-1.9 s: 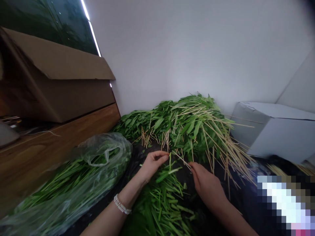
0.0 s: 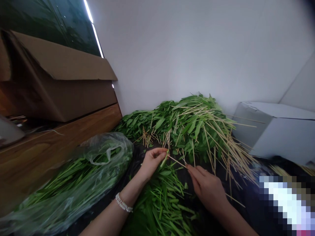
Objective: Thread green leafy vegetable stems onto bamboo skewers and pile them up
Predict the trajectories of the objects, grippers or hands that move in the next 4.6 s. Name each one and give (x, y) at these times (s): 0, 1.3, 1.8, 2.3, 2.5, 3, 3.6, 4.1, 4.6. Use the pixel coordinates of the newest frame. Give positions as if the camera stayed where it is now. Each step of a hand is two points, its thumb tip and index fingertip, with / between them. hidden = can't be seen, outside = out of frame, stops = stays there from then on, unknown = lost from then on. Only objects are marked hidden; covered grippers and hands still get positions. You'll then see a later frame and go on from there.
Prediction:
bamboo skewer: (181, 164) (181, 163) (181, 164) (181, 164) (181, 165) (181, 166) (181, 166) (180, 167) (187, 163)
green leafy stem: (164, 160) (166, 160) (165, 161) (166, 162) (166, 162) (167, 163) (167, 163) (172, 167) (181, 160)
left hand: (169, 153)/(169, 151) (170, 154)/(169, 151) (170, 155)/(169, 152) (169, 155)/(168, 154) (170, 156)/(168, 155) (170, 158)/(169, 158) (170, 156)/(169, 155) (177, 164)/(175, 165) (183, 172)/(181, 166)

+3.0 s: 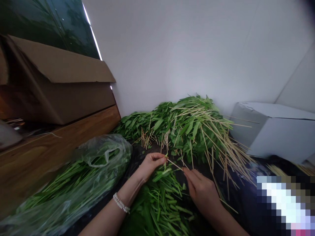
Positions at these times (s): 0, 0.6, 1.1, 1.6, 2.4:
bamboo skewer: (179, 167) (179, 167) (178, 169) (185, 164) (178, 165)
green leafy stem: (165, 165) (164, 164) (170, 169) (179, 161) (173, 167)
left hand: (168, 159)/(167, 160) (168, 158)/(167, 157) (174, 166)/(173, 166) (180, 173)/(179, 167) (164, 152)/(164, 149)
right hand: (188, 176)/(181, 168) (187, 176)/(180, 168) (186, 177)/(178, 170) (192, 170)/(186, 165) (189, 174)/(182, 166)

